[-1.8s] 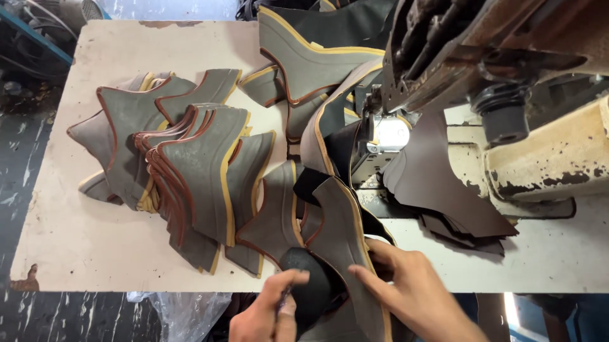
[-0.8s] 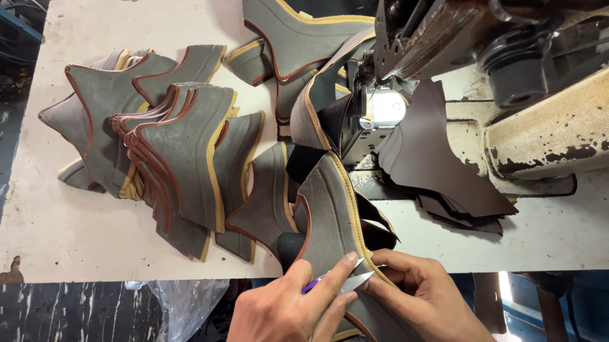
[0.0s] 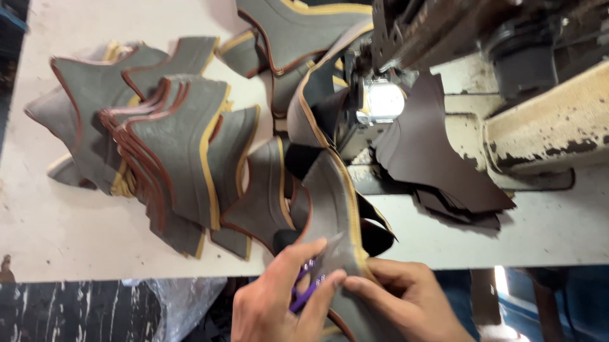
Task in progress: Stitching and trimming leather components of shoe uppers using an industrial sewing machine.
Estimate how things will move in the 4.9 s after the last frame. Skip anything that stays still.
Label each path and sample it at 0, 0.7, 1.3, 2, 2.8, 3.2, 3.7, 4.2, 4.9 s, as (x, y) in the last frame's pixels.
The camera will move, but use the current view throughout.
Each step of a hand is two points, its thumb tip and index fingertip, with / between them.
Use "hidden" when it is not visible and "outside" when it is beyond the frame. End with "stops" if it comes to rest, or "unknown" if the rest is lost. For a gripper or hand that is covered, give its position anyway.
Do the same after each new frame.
purple-handled thread snips: (309, 283) (344, 290) (347, 289) (338, 282) (319, 291) (353, 277) (344, 276) (347, 284) (354, 280)
layered grey, tan and black leather shoe upper: (343, 255) (344, 248) (344, 249) (341, 236) (351, 236) (356, 245) (353, 246) (354, 240) (356, 239)
left hand: (338, 281)/(316, 249) (352, 296)/(355, 256) (354, 299)/(358, 258) (345, 288)/(350, 248) (350, 289)/(352, 252) (360, 282)/(370, 240) (354, 287)/(367, 246) (367, 283)/(368, 245) (361, 282)/(368, 241)
right hand: (356, 286)/(346, 292) (374, 291)/(353, 270) (378, 294)/(358, 276) (376, 287)/(358, 252) (375, 296)/(350, 270) (392, 276)/(362, 246) (395, 276)/(366, 245) (391, 275)/(363, 267) (398, 277)/(367, 239)

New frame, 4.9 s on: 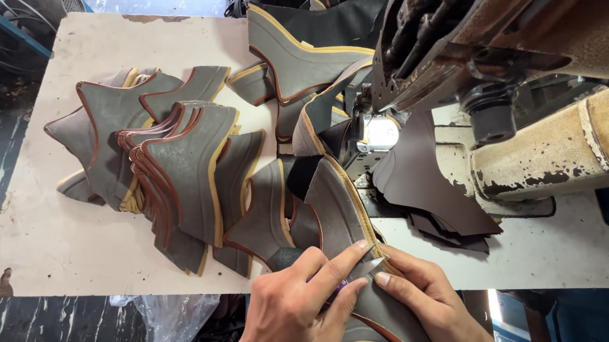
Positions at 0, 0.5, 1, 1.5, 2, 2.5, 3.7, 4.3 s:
purple-handled thread snips: (350, 278) (347, 279) (348, 282) (293, 275) (286, 273) (300, 265) (318, 291) (316, 292)
layered grey, tan and black leather shoe upper: (352, 247) (351, 248) (351, 249) (351, 258) (346, 263) (336, 241) (363, 247) (361, 247)
left hand: (356, 282)/(363, 243) (356, 283)/(361, 245) (357, 284)/(362, 243) (325, 262)/(316, 229) (311, 267)/(301, 231) (328, 278)/(328, 254) (330, 298)/(331, 259) (330, 294)/(330, 259)
right hand: (388, 284)/(362, 251) (387, 283)/(361, 249) (386, 285)/(360, 253) (379, 287)/(348, 253) (371, 285)/(350, 250) (357, 275)/(338, 240) (377, 251)/(388, 220) (374, 253)/(385, 221)

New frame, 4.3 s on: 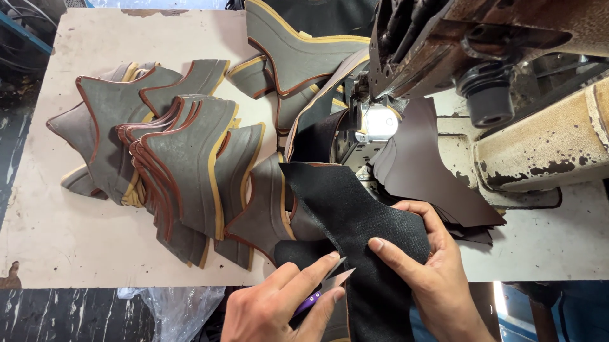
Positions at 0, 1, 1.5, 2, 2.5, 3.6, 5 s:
purple-handled thread snips: (319, 290) (291, 265) (292, 269) (277, 285) (290, 284) (303, 308) (330, 320)
layered grey, tan and black leather shoe upper: (364, 243) (364, 243) (330, 258) (340, 244) (329, 248) (346, 248) (343, 250)
left hand: (333, 292)/(332, 256) (314, 261)/(321, 252) (316, 280)/(319, 241) (306, 266)/(310, 263) (325, 261)/(321, 268) (319, 298)/(314, 299) (340, 303)/(333, 276)
right hand: (377, 249)/(388, 217) (375, 257)/(396, 193) (334, 324)/(337, 258) (391, 251)/(377, 223) (349, 285)/(347, 234) (360, 251)/(356, 238) (346, 254)/(347, 244)

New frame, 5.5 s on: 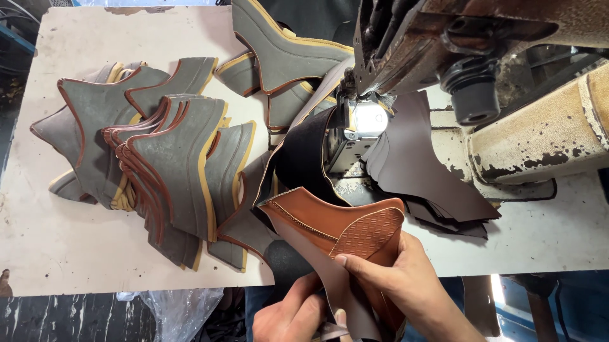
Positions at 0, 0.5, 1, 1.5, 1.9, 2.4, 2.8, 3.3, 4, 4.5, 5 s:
purple-handled thread snips: (325, 332) (317, 331) (315, 339) (337, 282) (330, 279) (328, 279) (333, 283) (282, 282) (269, 285) (273, 282) (271, 281)
layered grey, tan and black leather shoe upper: (341, 258) (344, 263) (344, 266) (358, 277) (357, 288) (357, 292) (360, 295) (343, 279) (334, 281) (336, 280) (335, 274)
left hand: (339, 309)/(333, 292) (327, 313)/(323, 286) (323, 318)/(318, 306) (324, 275)/(335, 232) (339, 276)/(333, 240) (333, 274)/(328, 273) (332, 279)/(332, 272) (330, 289)/(232, 237) (321, 295)/(313, 271) (328, 282)/(324, 269) (327, 278)/(310, 260)
right hand: (345, 264)/(350, 252) (376, 248)/(357, 240) (379, 235)/(362, 246) (372, 274)/(347, 247) (366, 266)/(341, 268) (373, 252)/(344, 257) (373, 249)/(343, 272) (392, 245)/(362, 247) (382, 259)/(364, 255) (389, 261)/(364, 262) (363, 276)/(354, 238)

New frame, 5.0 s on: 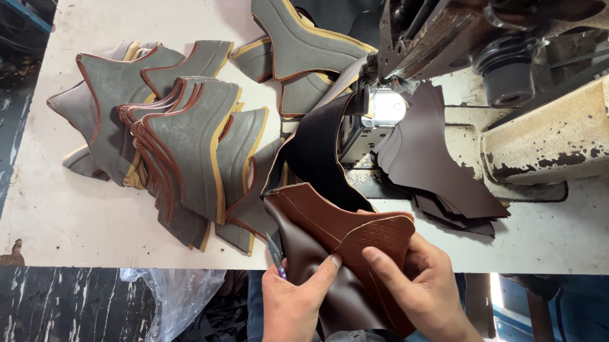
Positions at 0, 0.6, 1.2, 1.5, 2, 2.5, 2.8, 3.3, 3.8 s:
purple-handled thread snips: (279, 263) (277, 264) (279, 267) (282, 270) (282, 276) (292, 269) (296, 265) (298, 262) (298, 257)
layered grey, tan and black leather shoe upper: (343, 258) (344, 257) (343, 256) (343, 259) (350, 261) (368, 245) (368, 246) (366, 247) (361, 244)
left hand: (334, 262)/(317, 244) (334, 259)/(311, 251) (337, 261)/(323, 247) (330, 272)/(320, 254) (305, 265)/(310, 292) (344, 271)/(332, 256) (350, 269)/(341, 263) (347, 265)/(339, 268) (341, 262)/(338, 262)
right hand: (371, 261)/(363, 224) (392, 236)/(366, 231) (367, 262)/(357, 249) (359, 258)/(356, 257) (365, 261)/(360, 239) (390, 264)/(379, 245) (398, 257)/(383, 242) (410, 253)/(385, 246) (435, 228)/(386, 233)

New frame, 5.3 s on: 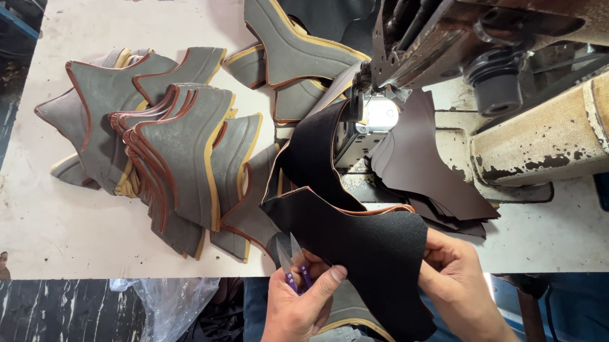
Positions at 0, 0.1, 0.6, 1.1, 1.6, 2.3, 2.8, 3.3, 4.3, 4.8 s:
purple-handled thread snips: (294, 268) (294, 267) (290, 270) (289, 272) (293, 272) (294, 273) (298, 271) (297, 276) (478, 225) (555, 204)
layered grey, tan and black leather shoe upper: (360, 252) (359, 252) (356, 253) (352, 255) (356, 258) (361, 258) (362, 264) (350, 282) (319, 232) (331, 261)
left hand: (339, 274)/(336, 265) (337, 275)/(333, 266) (334, 272)/(329, 272) (333, 269)/(326, 275) (339, 275)/(329, 273) (341, 277)/(336, 271) (343, 275)/(343, 266) (344, 295)/(355, 249) (558, 201)/(569, 179) (304, 258)/(282, 243)
right hand: (398, 262)/(383, 243) (398, 261)/(383, 242) (424, 244)/(392, 253) (405, 265)/(378, 232) (403, 253)/(389, 225) (402, 256)/(389, 231) (373, 271)/(347, 252) (358, 289)/(350, 309) (342, 268)/(347, 270) (381, 288)/(390, 288)

